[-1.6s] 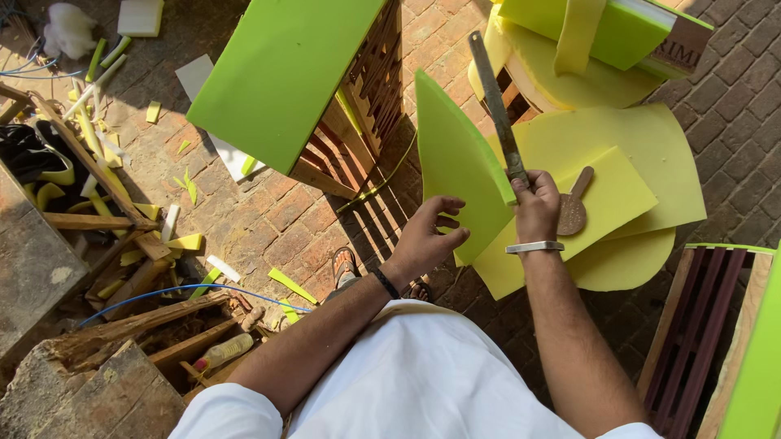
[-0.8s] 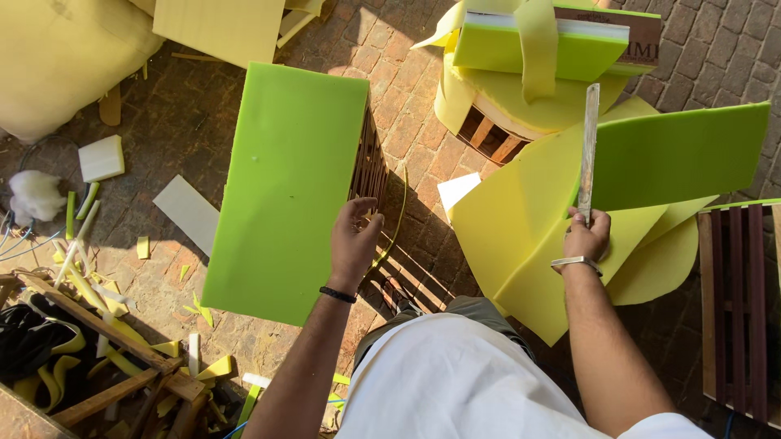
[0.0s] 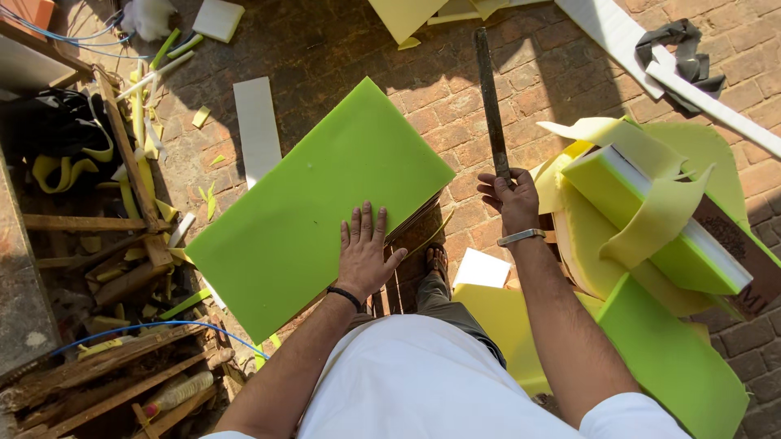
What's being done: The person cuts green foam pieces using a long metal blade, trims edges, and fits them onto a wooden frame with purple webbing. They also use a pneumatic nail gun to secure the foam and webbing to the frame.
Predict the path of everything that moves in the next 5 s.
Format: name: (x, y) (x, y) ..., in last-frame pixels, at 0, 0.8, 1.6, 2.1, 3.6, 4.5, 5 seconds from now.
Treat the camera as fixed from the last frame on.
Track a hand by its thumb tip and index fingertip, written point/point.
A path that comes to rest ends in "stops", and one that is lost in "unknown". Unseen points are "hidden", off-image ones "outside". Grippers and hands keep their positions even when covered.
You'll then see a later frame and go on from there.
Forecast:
long metal blade: (491, 104) (391, 113) (288, 233) (309, 224) (379, 386) (385, 355) outside
foam-covered wooden frame with purple webbing: (327, 213) (324, 216) (285, 298) (265, 410) outside outside outside
left hand: (403, 250)/(381, 208) (392, 265)/(368, 232) (351, 297)/(285, 284) (351, 390)/(287, 383) outside outside outside
right hand: (500, 176)/(501, 172) (438, 162)/(435, 160) (361, 264)/(356, 263) (358, 257)/(362, 255) (423, 388)/(423, 387) (409, 342)/(410, 334) outside

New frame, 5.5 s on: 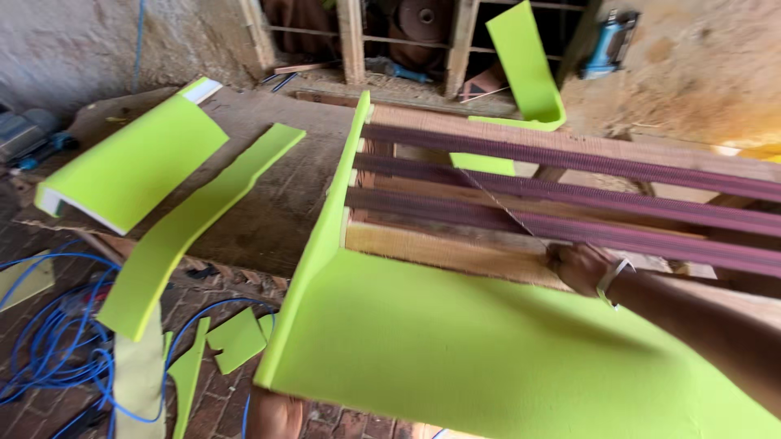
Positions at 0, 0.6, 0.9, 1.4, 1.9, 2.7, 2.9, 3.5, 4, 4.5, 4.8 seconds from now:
long metal blade: (503, 210) (442, 190) (445, 184) (452, 139) (435, 142) (409, 135) (405, 141) (424, 153) (401, 136) (401, 120) (398, 122)
foam-covered wooden frame with purple webbing: (537, 274) (472, 208) (471, 199) (461, 188) (450, 185) (462, 176) (460, 174) (427, 168) (474, 186) (467, 186) (461, 188)
left hand: (296, 368)/(296, 345) (311, 267)/(306, 250) (285, 219)/(308, 236) (344, 185)/(366, 201) (328, 215)/(354, 221) (304, 198)/(330, 205) (304, 202)/(326, 211) (347, 174)/(357, 190) (345, 186)/(323, 190) (357, 195)/(342, 185) (362, 196)/(349, 180)
right hand: (548, 263)/(547, 258) (473, 208)/(478, 212) (488, 205)/(487, 206) (451, 190)/(449, 197) (444, 189)/(453, 194) (438, 171)/(432, 176) (436, 178)/(433, 179) (448, 194)/(445, 188) (430, 160)/(427, 153) (425, 138)/(420, 134) (423, 141)/(419, 138)

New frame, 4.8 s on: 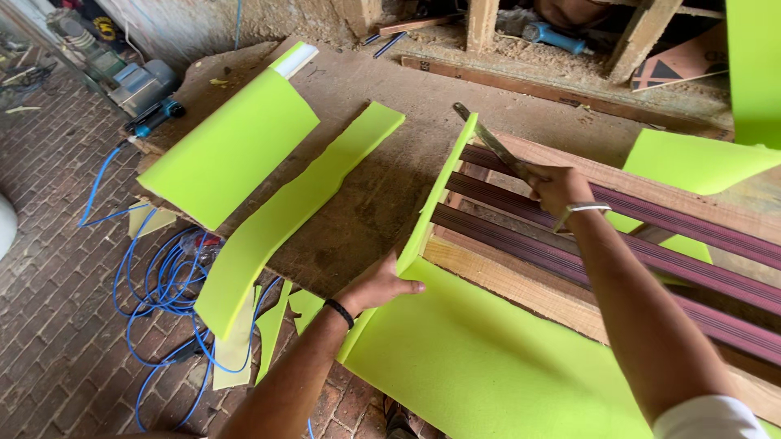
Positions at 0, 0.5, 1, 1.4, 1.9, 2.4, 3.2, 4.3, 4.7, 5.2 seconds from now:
long metal blade: (495, 145) (482, 150) (490, 158) (487, 163) (492, 183) (481, 183) (475, 205) (464, 222) (462, 238) (466, 254)
foam-covered wooden frame with purple webbing: (580, 305) (586, 298) (584, 293) (584, 297) (595, 300) (600, 301) (592, 297) (598, 297) (590, 300) (593, 303)
left hand: (423, 286)/(410, 239) (417, 283)/(401, 247) (415, 274)/(406, 241) (413, 272)/(406, 240) stops
right hand: (530, 184)/(523, 172) (525, 193)/(518, 182) (531, 197)/(525, 186) (530, 210)/(524, 197) (529, 221)/(523, 205) (524, 222)/(519, 205) (518, 244)/(512, 226) (512, 253)/(504, 236) (505, 265)/(495, 247) (510, 279)/(493, 256)

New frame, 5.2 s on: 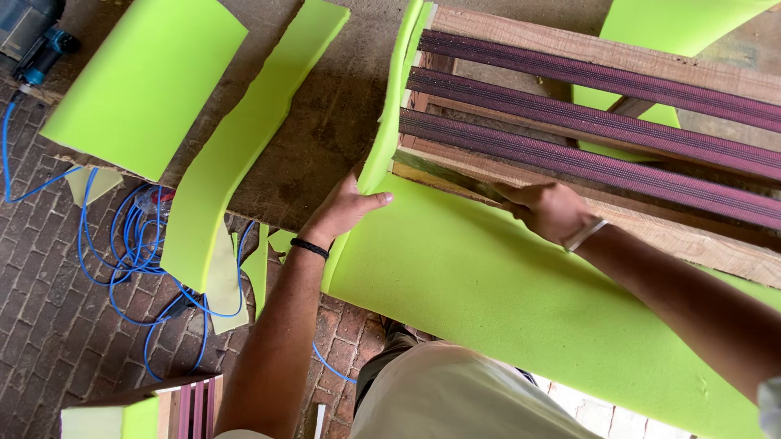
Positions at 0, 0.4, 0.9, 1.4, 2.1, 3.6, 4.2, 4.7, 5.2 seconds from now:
long metal blade: (447, 176) (444, 180) (478, 192) (471, 213) (370, 236) (366, 268) (361, 284) (354, 265) (390, 247)
foam-covered wooden frame with purple webbing: (580, 213) (577, 214) (575, 216) (594, 194) (576, 212) (612, 231) (605, 222) (592, 226) (568, 217)
left hand: (391, 195)/(379, 157) (392, 193)/(381, 163) (382, 192)/(377, 162) (341, 189)/(387, 194) (341, 189)/(377, 193) (342, 197)/(381, 188) (331, 193)/(374, 181) (299, 185)/(335, 168) (318, 201)/(329, 167)
right hand: (494, 197)/(476, 175) (495, 198)/(477, 182) (560, 219)/(542, 198) (549, 274)/(534, 256) (348, 338)/(367, 316) (359, 359)/(360, 341) (356, 364)/(357, 341) (363, 353)/(365, 329) (447, 290)/(441, 272)

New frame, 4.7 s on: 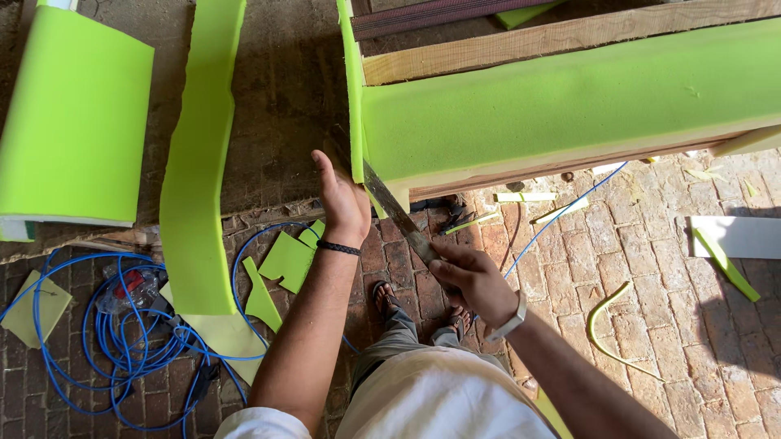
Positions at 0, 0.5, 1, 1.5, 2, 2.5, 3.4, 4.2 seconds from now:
long metal blade: (393, 210) (415, 178) (430, 144) (441, 141) (428, 146) (428, 137) (426, 135) (427, 131)
foam-covered wooden frame with purple webbing: (567, 59) (549, 57) stops
left hand: (312, 158)/(327, 148) (338, 159)/(329, 134) (364, 144)/(348, 131) (365, 148)/(337, 128) (363, 153)/(331, 127) (362, 151)/(331, 126) (360, 156)/(339, 141) (361, 159)/(335, 144)
right hand: (444, 276)/(432, 262) (483, 181)/(470, 173) (503, 119)/(493, 122) (491, 136)/(480, 124) (489, 132)/(479, 126) (485, 123)/(473, 117) (479, 122)/(469, 120) (474, 120)/(466, 116)

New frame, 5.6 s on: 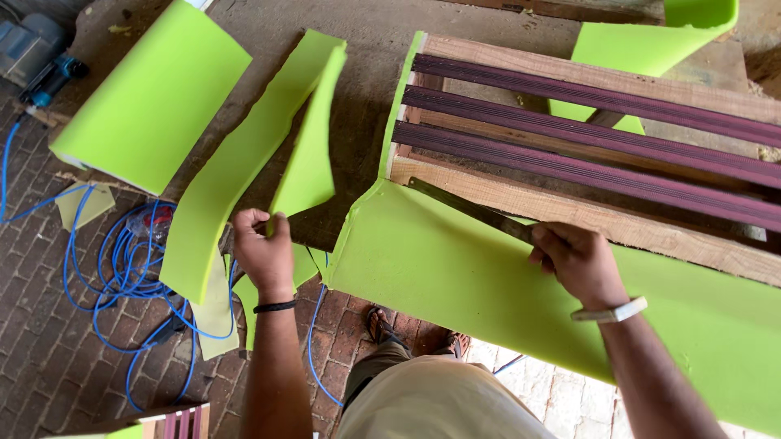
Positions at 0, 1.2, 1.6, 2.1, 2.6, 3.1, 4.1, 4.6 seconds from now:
long metal blade: (473, 210) (404, 152) (411, 143) (424, 136) (416, 142) (415, 159) (329, 218) (330, 206)
foam-covered wooden frame with purple webbing: (574, 219) (523, 213) (548, 206) (587, 203) (568, 206) stops
tapered green foam offcut: (307, 152) (268, 157) stops
left hand: (280, 214)/(265, 212) (325, 199)/(351, 169) (326, 223)/(352, 202) (328, 236)/(338, 195) (314, 241)/(317, 212) (313, 200)/(328, 176) (314, 221)/(328, 184) (312, 225)/(324, 183)
right hand: (537, 231)/(529, 231) (407, 232)/(419, 218) (416, 227)/(426, 212) (434, 212)/(439, 199) (429, 213)/(434, 198) (417, 232)/(425, 220) (305, 289)/(333, 269) (304, 294)/(331, 274)

